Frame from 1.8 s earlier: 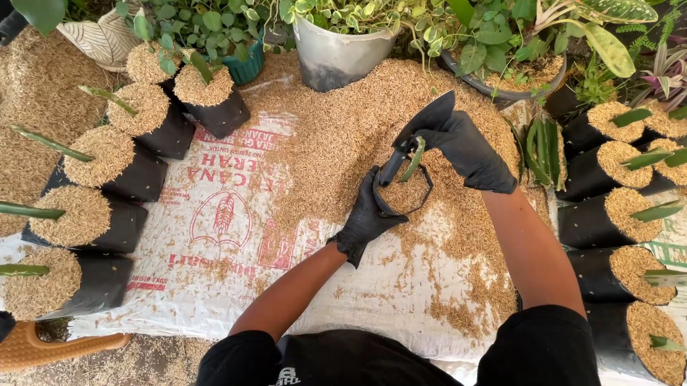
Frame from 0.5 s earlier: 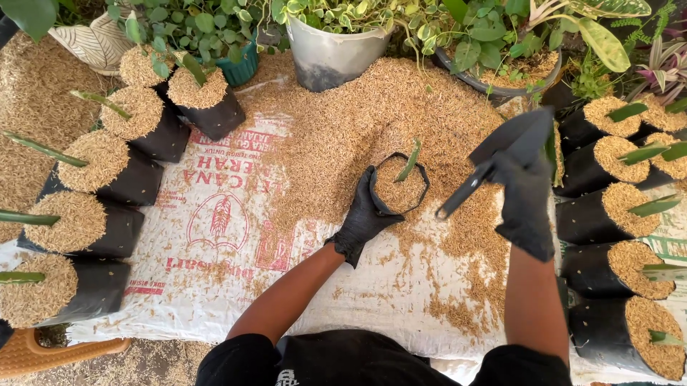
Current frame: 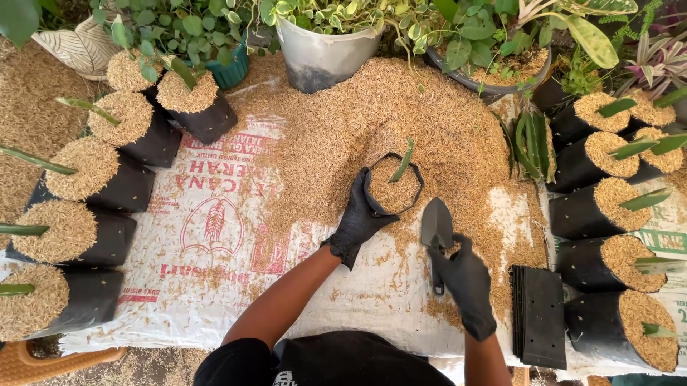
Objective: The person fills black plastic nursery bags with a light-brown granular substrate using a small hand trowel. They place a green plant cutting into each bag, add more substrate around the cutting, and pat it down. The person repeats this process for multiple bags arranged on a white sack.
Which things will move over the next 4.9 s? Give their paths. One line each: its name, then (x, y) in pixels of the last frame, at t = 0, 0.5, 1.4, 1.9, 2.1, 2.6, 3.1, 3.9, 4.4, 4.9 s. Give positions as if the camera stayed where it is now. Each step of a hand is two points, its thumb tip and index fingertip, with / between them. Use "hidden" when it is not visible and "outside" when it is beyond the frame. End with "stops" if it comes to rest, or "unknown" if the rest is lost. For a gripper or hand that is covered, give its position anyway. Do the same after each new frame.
small black hand trowel: (437, 238) (524, 240) (493, 209) (473, 207) (454, 186) (460, 182) (465, 216) (448, 218) (457, 182) (450, 168)
right hand: (424, 249)/(451, 241) (518, 272)/(522, 261) (517, 229)/(532, 222) (489, 210)/(501, 207) (468, 188)/(484, 191) (486, 192)/(492, 190) (503, 230)/(507, 226) (487, 229)/(495, 224) (491, 201)/(499, 189) (487, 182)/(489, 166)

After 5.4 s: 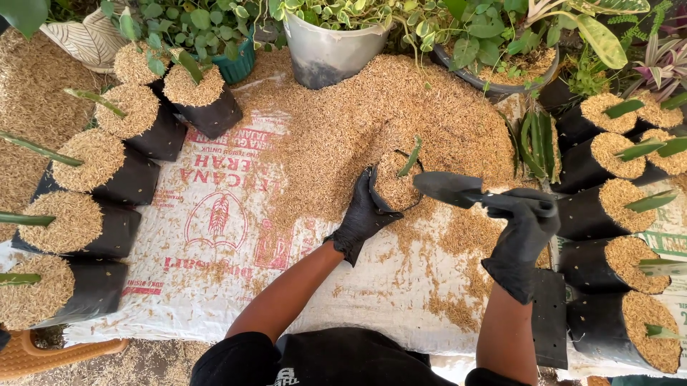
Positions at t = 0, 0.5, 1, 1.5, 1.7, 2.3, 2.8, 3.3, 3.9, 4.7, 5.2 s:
small black hand trowel: (470, 194) (472, 212) (467, 185) (454, 212) (434, 213) (463, 219) (492, 199) (464, 203) (473, 186) (525, 182) (514, 153)
right hand: (508, 201)/(508, 197) (505, 205)/(504, 206) (500, 206)/(505, 202) (495, 234)/(498, 232) (472, 232)/(480, 230) (500, 230)/(508, 229) (521, 233)/(535, 214) (498, 213)/(500, 211) (517, 211)/(523, 205) (483, 199)/(488, 171) (487, 176)/(498, 157)

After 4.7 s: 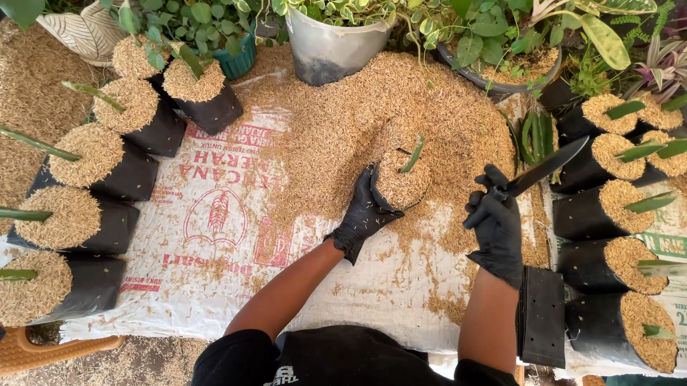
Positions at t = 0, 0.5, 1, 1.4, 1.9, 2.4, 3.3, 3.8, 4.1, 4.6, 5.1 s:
small black hand trowel: (527, 180) (516, 151) (513, 154) (459, 155) (432, 171) (441, 167) (455, 147) (449, 120) (426, 122) (428, 114) (452, 124)
right hand: (485, 197)/(489, 169) (489, 174)/(499, 155) (501, 152)/(515, 145) (458, 151)/(465, 144) (421, 163)/(414, 158) (427, 161)/(424, 153) (457, 143)/(458, 137) (457, 119)/(452, 113) (426, 120)/(424, 114) (420, 111)/(417, 110) (448, 119)/(443, 120)

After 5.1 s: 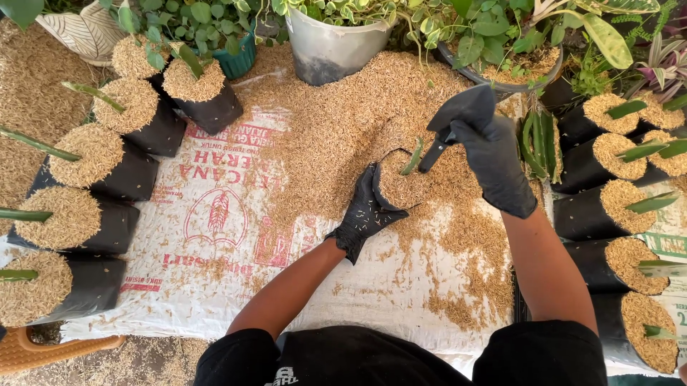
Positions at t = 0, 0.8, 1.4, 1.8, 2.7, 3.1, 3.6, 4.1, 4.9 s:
small black hand trowel: (453, 124) (463, 166) (428, 179) (409, 176) (447, 156) (448, 128) (425, 133) (412, 141) (421, 120)
right hand: (448, 120)/(444, 120) (457, 163)/(455, 156) (432, 180)/(430, 170) (409, 171)/(405, 168) (446, 145)/(441, 143) (450, 116)/(447, 109) (420, 126)/(417, 124) (405, 139)/(398, 140) (413, 118)/(407, 120)

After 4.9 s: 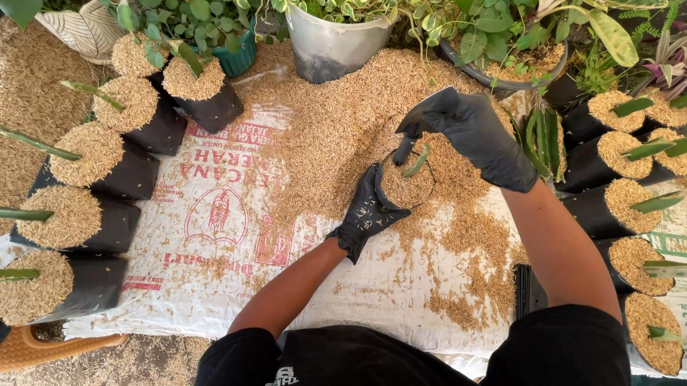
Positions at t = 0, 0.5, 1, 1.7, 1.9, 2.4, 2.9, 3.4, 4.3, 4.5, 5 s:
small black hand trowel: (420, 121) (442, 109) (445, 131) (450, 163) (444, 171) (428, 177) (435, 180) (454, 169) (482, 201) (440, 248) (445, 248)
right hand: (412, 119)/(406, 121) (442, 97)/(438, 95) (440, 123)/(429, 125) (447, 162)/(439, 157) (447, 166)/(440, 162) (432, 172)/(425, 169) (441, 176)/(433, 169) (458, 165)/(452, 158) (495, 175)/(486, 183) (441, 225)/(446, 217) (440, 280)/(453, 257)

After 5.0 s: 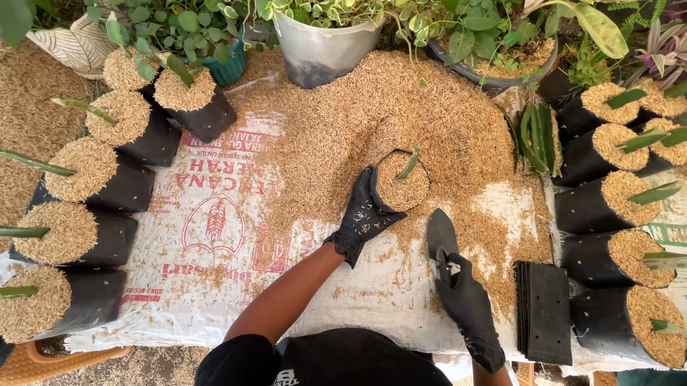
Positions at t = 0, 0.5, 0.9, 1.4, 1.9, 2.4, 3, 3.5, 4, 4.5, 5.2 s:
small black hand trowel: (442, 249) (525, 254) (483, 210) (465, 246) (459, 186) (482, 198) (461, 220) (457, 214) (477, 202) (466, 178) (480, 212)
left hand: (405, 215)/(373, 167) (404, 217)/(371, 168) (406, 221)/(370, 171) (406, 220)/(370, 171) (406, 221)/(369, 173) (405, 223)/(369, 172) (414, 179)/(411, 142) (414, 161)/(412, 155) stops
right hand: (438, 281)/(451, 257) (520, 287)/(530, 271) (482, 244)/(492, 227) (490, 261)/(479, 251) (461, 188)/(479, 187) (506, 214)/(514, 209) (497, 236)/(502, 225) (491, 226)/(499, 216) (515, 219)/(528, 208) (498, 190)/(511, 180) (525, 228)/(531, 217)

